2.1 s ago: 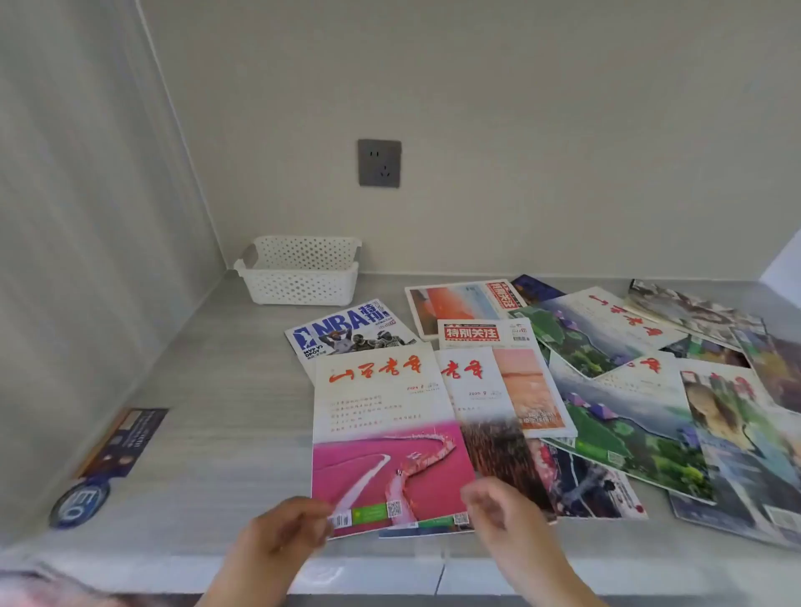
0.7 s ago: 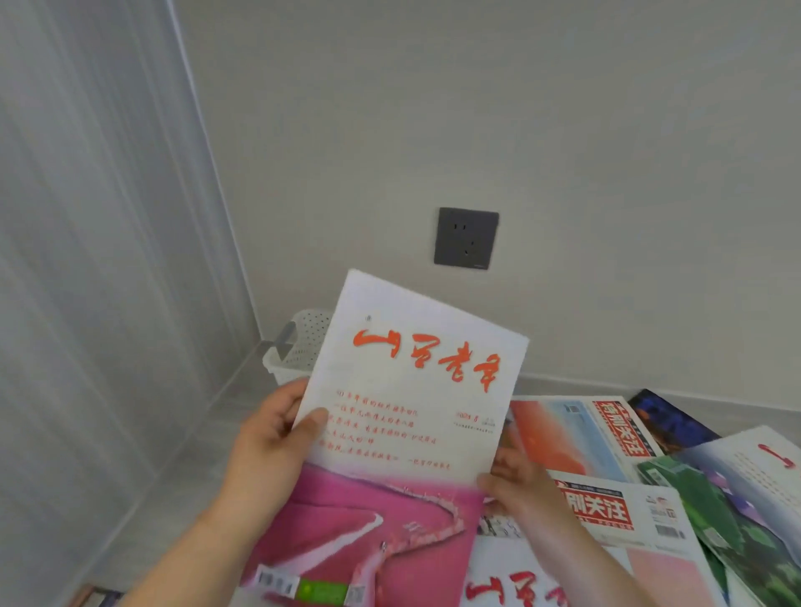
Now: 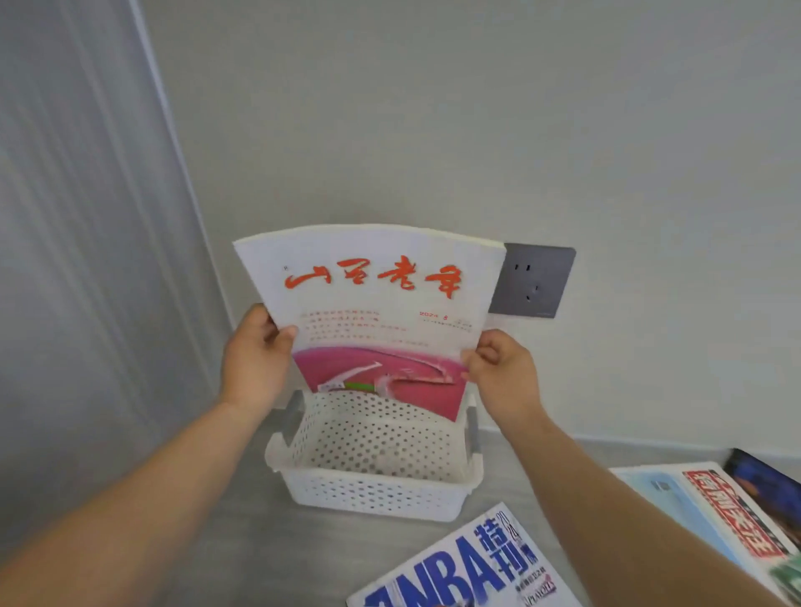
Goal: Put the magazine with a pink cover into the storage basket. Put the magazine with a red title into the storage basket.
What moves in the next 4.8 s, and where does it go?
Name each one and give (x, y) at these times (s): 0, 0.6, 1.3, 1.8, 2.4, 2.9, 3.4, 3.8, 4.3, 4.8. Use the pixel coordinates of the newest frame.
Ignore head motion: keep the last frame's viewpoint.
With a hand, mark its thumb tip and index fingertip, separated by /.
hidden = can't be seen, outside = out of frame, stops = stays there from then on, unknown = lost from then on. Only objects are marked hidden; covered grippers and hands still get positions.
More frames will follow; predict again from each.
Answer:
magazine with pink cover: (378, 323) (391, 351) (386, 342) (398, 362) (398, 362) (398, 362) hidden hidden hidden hidden
magazine with red title and brown forest cover: outside outside outside outside outside outside (506, 393) (387, 331) (385, 355) (387, 343)
left hand: (290, 325)/(294, 308) (321, 345)/(311, 329) (325, 363)/(310, 342) outside outside outside (369, 404)/(379, 378) (295, 332)/(295, 324) (307, 343)/(304, 336) (326, 338)/(319, 318)
right hand: (464, 354)/(462, 354) (454, 368)/(468, 344) (482, 393)/(486, 356) outside outside outside (681, 437)/(667, 420) (479, 336)/(469, 323) (459, 348)/(454, 338) (446, 367)/(448, 332)

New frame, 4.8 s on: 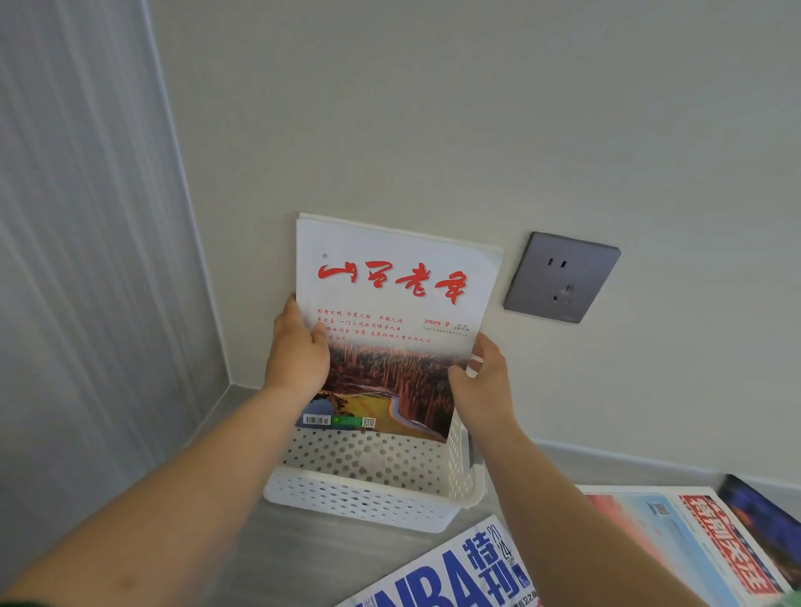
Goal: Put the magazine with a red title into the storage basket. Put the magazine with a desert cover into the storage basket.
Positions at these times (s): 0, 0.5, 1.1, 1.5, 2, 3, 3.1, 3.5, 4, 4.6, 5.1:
magazine with orange desert cover: outside outside outside outside outside (374, 357) (373, 363) (373, 351) (380, 351) (393, 379) (393, 379)
white NBA magazine with blue title: (451, 582) (451, 582) (451, 582) (451, 582) (451, 582) (451, 582) (451, 582) (451, 582) (451, 582) outside outside
left hand: (320, 319)/(314, 294) (475, 548)/(479, 522) outside outside outside (294, 364)/(302, 353) (295, 368)/(304, 360) (296, 344)/(281, 312) (322, 350)/(317, 326) outside outside
right hand: (453, 365)/(458, 326) outside/(707, 562) outside outside outside (459, 391)/(448, 392) (449, 395)/(438, 401) (457, 379)/(468, 349) (452, 393)/(465, 349) outside outside

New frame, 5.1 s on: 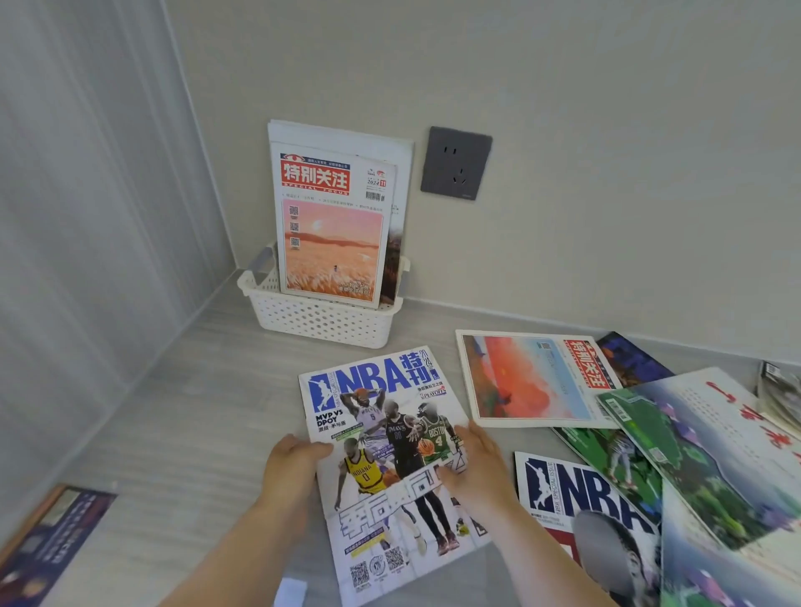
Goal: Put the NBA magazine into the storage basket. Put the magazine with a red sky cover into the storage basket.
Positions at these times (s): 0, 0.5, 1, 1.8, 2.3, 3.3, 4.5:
white NBA magazine with blue title: (394, 466) (401, 440) (353, 237) (338, 233) (338, 219) (354, 218) (354, 218)
magazine with red sky cover: (538, 378) (538, 378) (538, 378) (538, 378) (538, 378) (538, 378) (529, 349)
left hand: (328, 449)/(326, 434) (333, 426)/(341, 397) (262, 217)/(269, 199) (272, 206)/(278, 193) (285, 207)/(286, 196) (460, 350)/(468, 337) (461, 330)/(451, 330)
right hand: (434, 457)/(453, 414) (446, 426)/(459, 397) (417, 266)/(409, 258) (394, 254)/(386, 250) (373, 246)/(399, 224) (575, 412)/(599, 398) (571, 382)/(588, 384)

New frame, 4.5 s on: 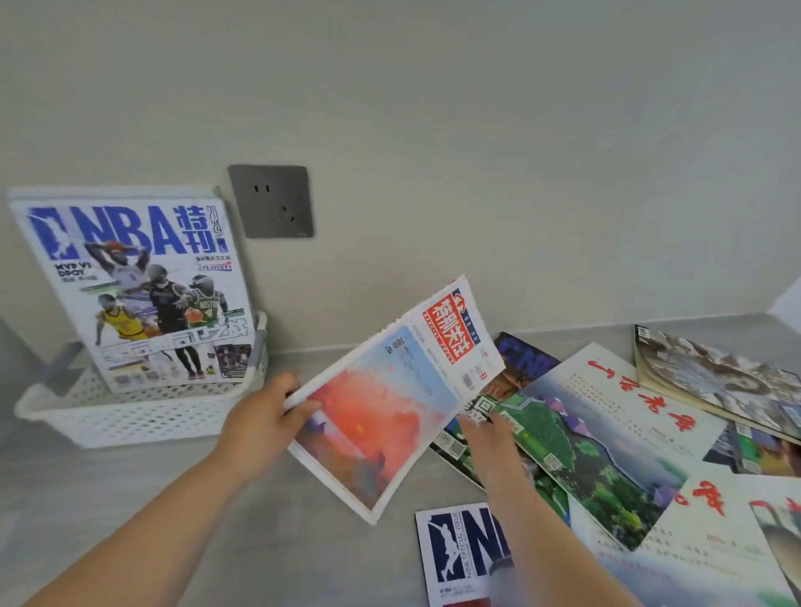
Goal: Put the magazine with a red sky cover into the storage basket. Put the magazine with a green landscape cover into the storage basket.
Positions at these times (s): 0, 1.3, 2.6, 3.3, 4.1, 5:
magazine with red sky cover: (394, 400) (155, 319) (154, 306) stops
magazine with green landscape cover: (613, 438) (613, 438) (613, 438) (603, 435) (556, 420) (158, 218)
left hand: (318, 395)/(296, 407) (87, 340)/(91, 333) (280, 424)/(293, 426) (546, 436)/(513, 396) (480, 432)/(493, 427) (18, 309)/(23, 290)
right hand: (457, 415)/(479, 406) (216, 302)/(201, 299) (496, 431)/(495, 406) (620, 474)/(635, 445) (617, 441)/(627, 420) (196, 259)/(194, 242)

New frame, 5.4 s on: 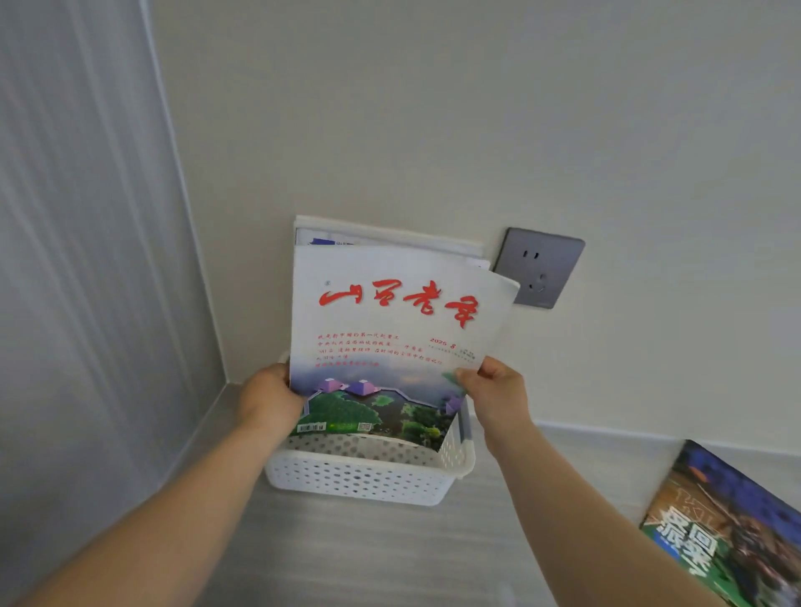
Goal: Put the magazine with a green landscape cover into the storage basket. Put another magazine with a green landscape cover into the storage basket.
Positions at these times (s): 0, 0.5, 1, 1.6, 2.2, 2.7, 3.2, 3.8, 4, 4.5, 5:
magazine with green landscape cover: (388, 348) (378, 339) (366, 333) (366, 333) (366, 333) (366, 333) (366, 333) (366, 333) (366, 333) hidden hidden
magazine with green landscape cover: outside outside outside outside outside outside outside (430, 310) (381, 307) (372, 336) (387, 345)
left hand: (303, 390)/(302, 379) (316, 349)/(311, 319) (372, 439)/(367, 396) outside outside outside outside (321, 344)/(321, 317) (283, 335)/(283, 319) (286, 358)/(285, 356) (291, 358)/(271, 320)
right hand: (455, 374)/(449, 354) (441, 379)/(458, 328) (547, 479)/(547, 428) outside outside outside outside (550, 408)/(550, 398) (477, 370)/(475, 362) (451, 381)/(442, 381) (446, 379)/(470, 329)

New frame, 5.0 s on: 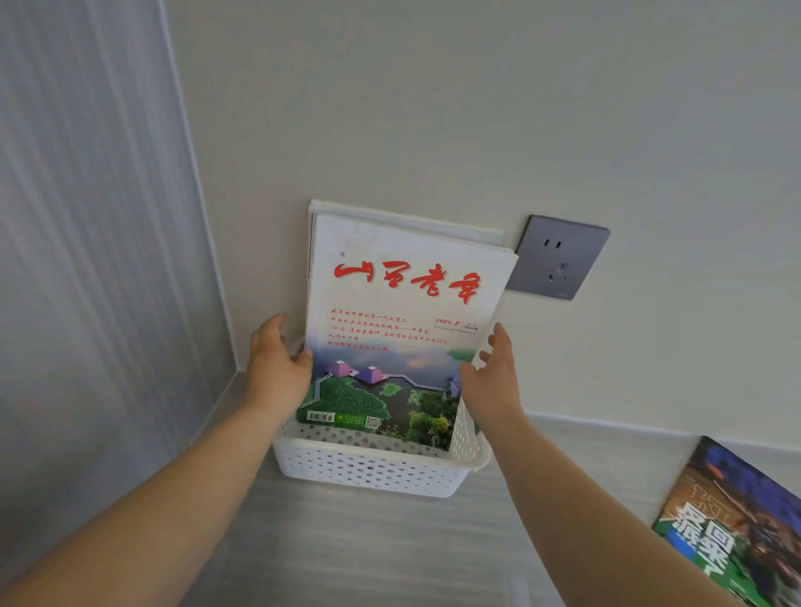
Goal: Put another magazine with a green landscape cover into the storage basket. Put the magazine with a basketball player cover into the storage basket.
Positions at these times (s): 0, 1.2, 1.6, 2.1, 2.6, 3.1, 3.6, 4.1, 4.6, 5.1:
magazine with green landscape cover: (398, 335) (347, 321) (347, 321) (347, 321) (347, 321) (347, 321) (347, 321) hidden hidden hidden
dark NBA magazine with players on a green court: (736, 532) (736, 532) (736, 532) (763, 579) outside (606, 391) (401, 298) (393, 343) (391, 343) (393, 335)
left hand: (305, 347)/(284, 308) (563, 560)/(583, 551) (693, 597)/(663, 540) (698, 556)/(676, 536) outside (476, 476)/(486, 391) (312, 313)/(313, 292) (305, 354)/(310, 325) (325, 337)/(295, 298) (313, 310)/(314, 293)
right hand: (462, 371)/(486, 320) outside/(772, 565) outside outside outside (708, 500)/(694, 454) (478, 333)/(475, 312) (440, 374)/(439, 355) (455, 352)/(471, 320) (449, 340)/(456, 315)

